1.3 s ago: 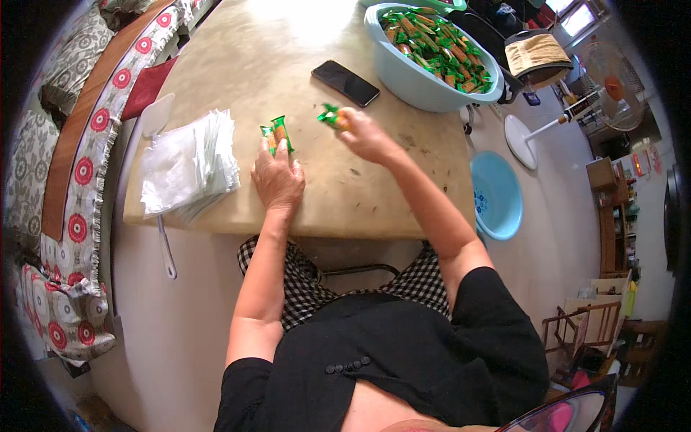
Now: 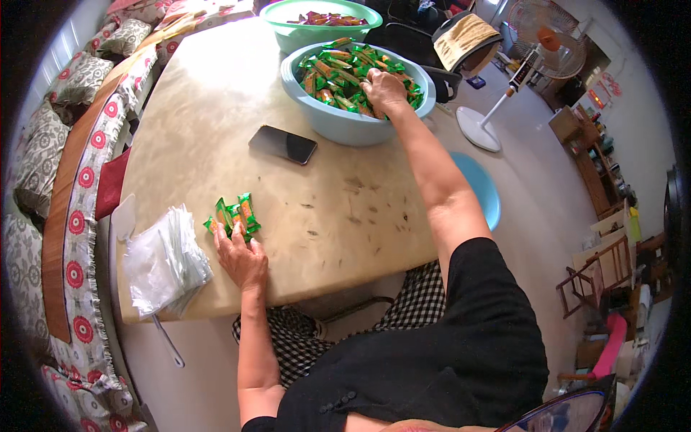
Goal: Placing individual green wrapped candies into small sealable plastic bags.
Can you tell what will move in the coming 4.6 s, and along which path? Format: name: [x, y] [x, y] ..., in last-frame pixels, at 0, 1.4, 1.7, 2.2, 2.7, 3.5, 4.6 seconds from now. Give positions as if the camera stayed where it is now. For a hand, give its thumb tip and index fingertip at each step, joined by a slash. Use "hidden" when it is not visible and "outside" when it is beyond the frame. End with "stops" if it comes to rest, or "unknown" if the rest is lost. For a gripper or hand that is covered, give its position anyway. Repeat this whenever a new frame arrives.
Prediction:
green wrapped candy: hidden hidden hidden hidden hidden [381, 76] [271, 197]
green wrapped candy: hidden [268, 198] [274, 191] [255, 205] stops
green wrapped candy: hidden [261, 211] [266, 207] [247, 219] stops
left hand: [250, 241]/[236, 223] [240, 241]/[217, 224] [247, 234]/[225, 215] [240, 244]/[220, 226] [239, 243]/[225, 228] [244, 238]/[231, 225] [246, 236]/[228, 219]
right hand: [363, 81]/[369, 76] [259, 198]/[267, 186] [266, 192]/[275, 171] [317, 108]/[328, 93] [345, 114]/[357, 105] [371, 85]/[377, 72] [253, 212]/[264, 182]

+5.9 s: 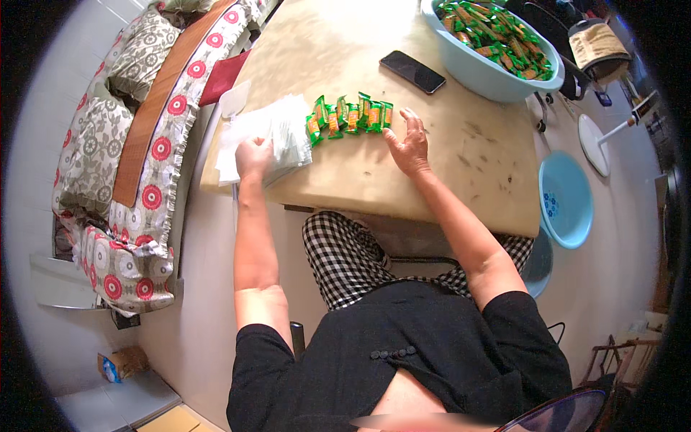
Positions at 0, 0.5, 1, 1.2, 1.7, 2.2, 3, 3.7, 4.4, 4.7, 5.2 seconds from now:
clear sealable plastic bag: [254, 135] [262, 137] [386, 145] [409, 153] [440, 157] [443, 155] [429, 155] [424, 144] [424, 140] [421, 140] [427, 142]
left hand: [272, 141]/[264, 143] [284, 142]/[278, 145] [383, 181]/[382, 176] [398, 181]/[396, 176] [411, 182]/[412, 177] [421, 186]/[417, 178] [408, 178]/[399, 170] [409, 157]/[411, 147] [402, 155]/[402, 150] [402, 159]/[400, 154] [417, 109]/[423, 90]
right hand: [384, 132]/[403, 110] [363, 156]/[363, 155] [390, 174]/[379, 176] [404, 176]/[398, 182] [425, 176]/[418, 184] [424, 179]/[421, 181] [446, 166]/[450, 168] [444, 174]/[449, 170] [444, 170]/[449, 169] [442, 173]/[447, 172] [444, 175]/[447, 173]

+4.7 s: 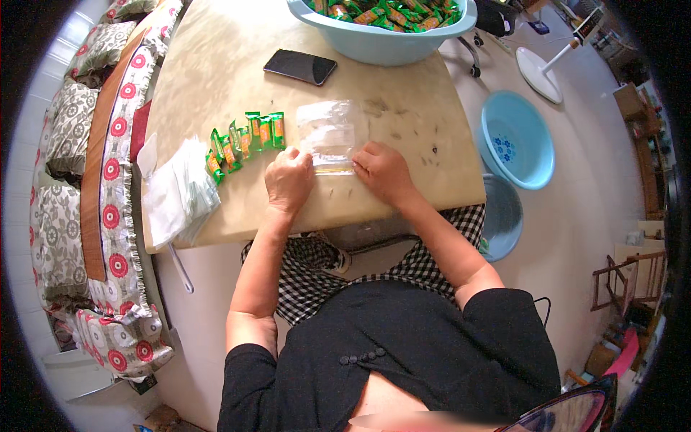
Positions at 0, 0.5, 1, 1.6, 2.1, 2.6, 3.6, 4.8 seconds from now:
black smartphone: [300, 67] [300, 67] [315, 72] [306, 69] [250, 67] [132, 196] [131, 197] hidden
green wrapped candy: [278, 129] [278, 129] [278, 129] [278, 129] [278, 129] [278, 129] [278, 129] [317, 185]
left hand: [311, 163]/[308, 159] [314, 105]/[314, 83] [303, 65]/[312, 58] [292, 87]/[290, 66] [241, 80]/[242, 71] [139, 219]/[139, 218] [131, 223]/[131, 219] [312, 194]/[305, 184]
right hand: [356, 165]/[362, 163] [360, 166]/[362, 163] [366, 168]/[367, 164] [370, 162]/[370, 158] [368, 159]/[371, 157] [368, 155]/[371, 155] [363, 157]/[366, 156] [353, 160]/[355, 158]

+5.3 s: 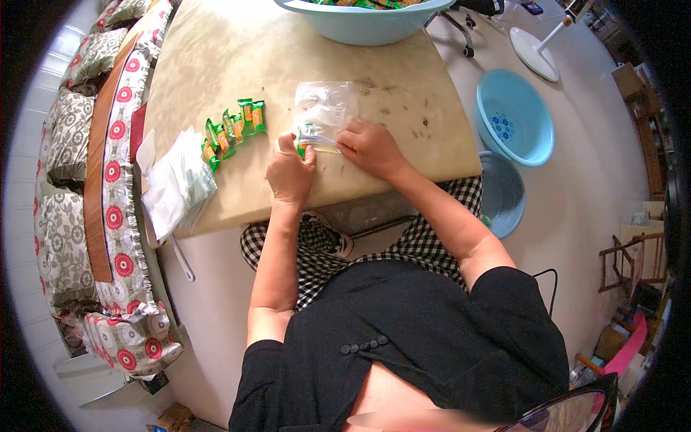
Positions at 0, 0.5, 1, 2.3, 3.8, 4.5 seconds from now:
clear sealable plastic bag: [325, 114] [327, 111] [324, 106] [309, 117] [311, 129] [315, 126]
green wrapped candy: [306, 138] [305, 137] [307, 120] [286, 118] [307, 122] [312, 118]
green wrapped candy: [258, 117] [258, 117] [258, 117] [258, 117] [307, 178] [282, 106]
left hand: [308, 145]/[293, 137] [309, 153]/[302, 129] [309, 148]/[307, 128] [301, 140]/[302, 133] [303, 191]/[292, 183] [270, 121]/[273, 107]

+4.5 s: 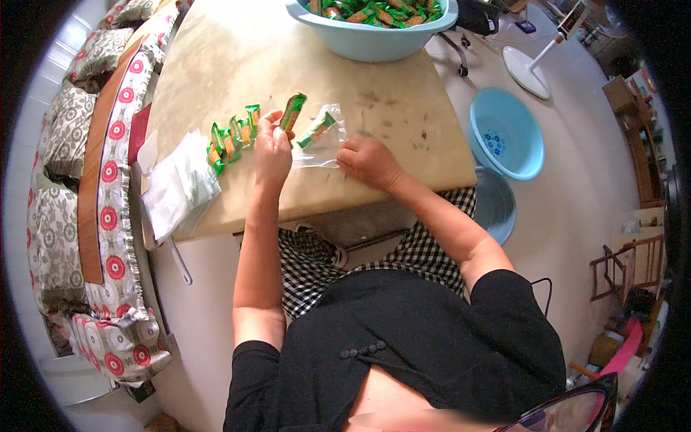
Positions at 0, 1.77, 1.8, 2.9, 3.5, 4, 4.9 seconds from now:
green wrapped candy: [316, 130] [293, 131] stops
green wrapped candy: [290, 116] [314, 161] [315, 161] [314, 139] [306, 130] stops
left hand: [278, 129]/[281, 116] [315, 170]/[295, 161] [316, 171]/[293, 159] [309, 165]/[309, 148] [315, 157]/[320, 150] [311, 145]/[312, 143] [263, 132]/[255, 126]

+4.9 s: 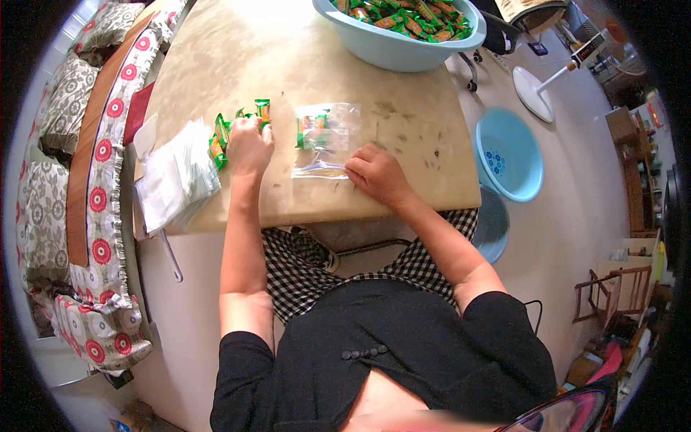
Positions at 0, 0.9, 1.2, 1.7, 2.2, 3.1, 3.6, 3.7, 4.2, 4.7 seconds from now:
clear sealable plastic bag: [327, 140] [325, 139] [326, 136] [326, 137] [326, 136] [325, 127] [324, 132] stops
green wrapped candy: [263, 114] [317, 192] [323, 164] [328, 158] [336, 153] [331, 119] [329, 118] [330, 119] [330, 121] [333, 123]
green wrapped candy: [253, 128] [253, 128] [253, 128] [253, 128] [253, 128] [253, 128] [253, 128] [253, 128] [261, 128] [326, 184]
left hand: [270, 129]/[262, 122] [303, 205]/[296, 201] [321, 178]/[309, 176] [325, 172]/[317, 163] [325, 176]/[320, 161] [334, 146]/[338, 139] [323, 158]/[334, 139] [311, 161]/[323, 134] [258, 141]/[250, 135] [316, 198]/[312, 189]

